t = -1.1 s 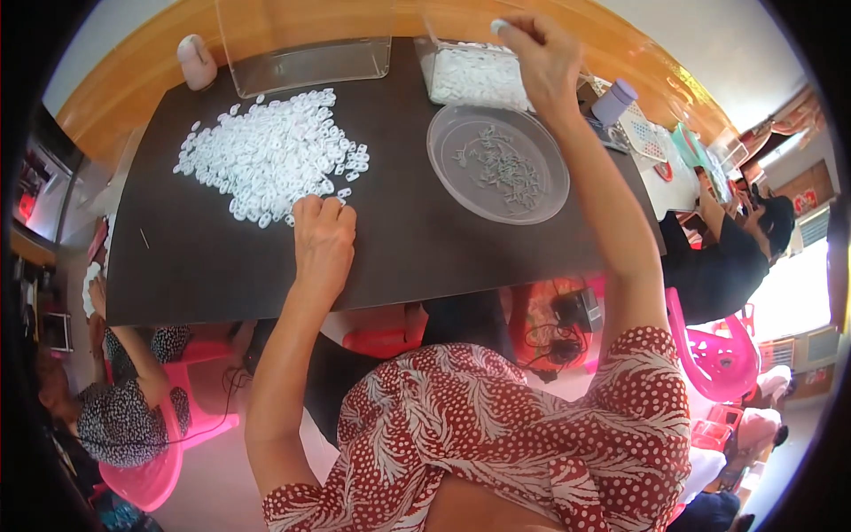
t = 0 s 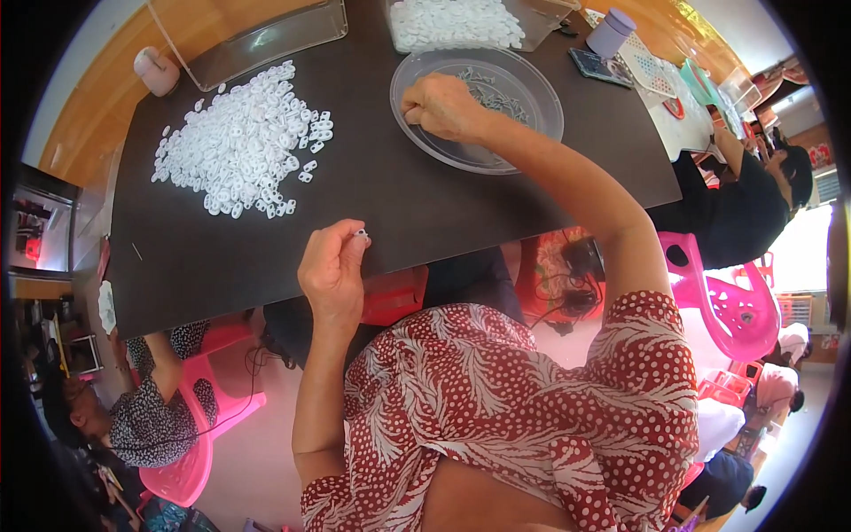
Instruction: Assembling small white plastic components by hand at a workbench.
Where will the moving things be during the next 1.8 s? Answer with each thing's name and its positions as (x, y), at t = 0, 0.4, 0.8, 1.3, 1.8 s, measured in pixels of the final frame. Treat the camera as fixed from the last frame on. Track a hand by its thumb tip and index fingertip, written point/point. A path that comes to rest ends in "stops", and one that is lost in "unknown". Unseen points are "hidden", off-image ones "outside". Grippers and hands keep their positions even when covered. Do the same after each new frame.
small white plastic piece: (362, 234) (361, 236) (361, 237) (360, 237) (340, 236)
left hand: (361, 237)/(357, 226) (360, 238)/(354, 228) (361, 239)/(356, 229) (359, 240)/(356, 230) (339, 235)/(339, 225)
right hand: (414, 112)/(412, 112) (417, 111)/(415, 112) (425, 115)/(418, 110) (428, 112)/(428, 106) (392, 157)/(392, 151)

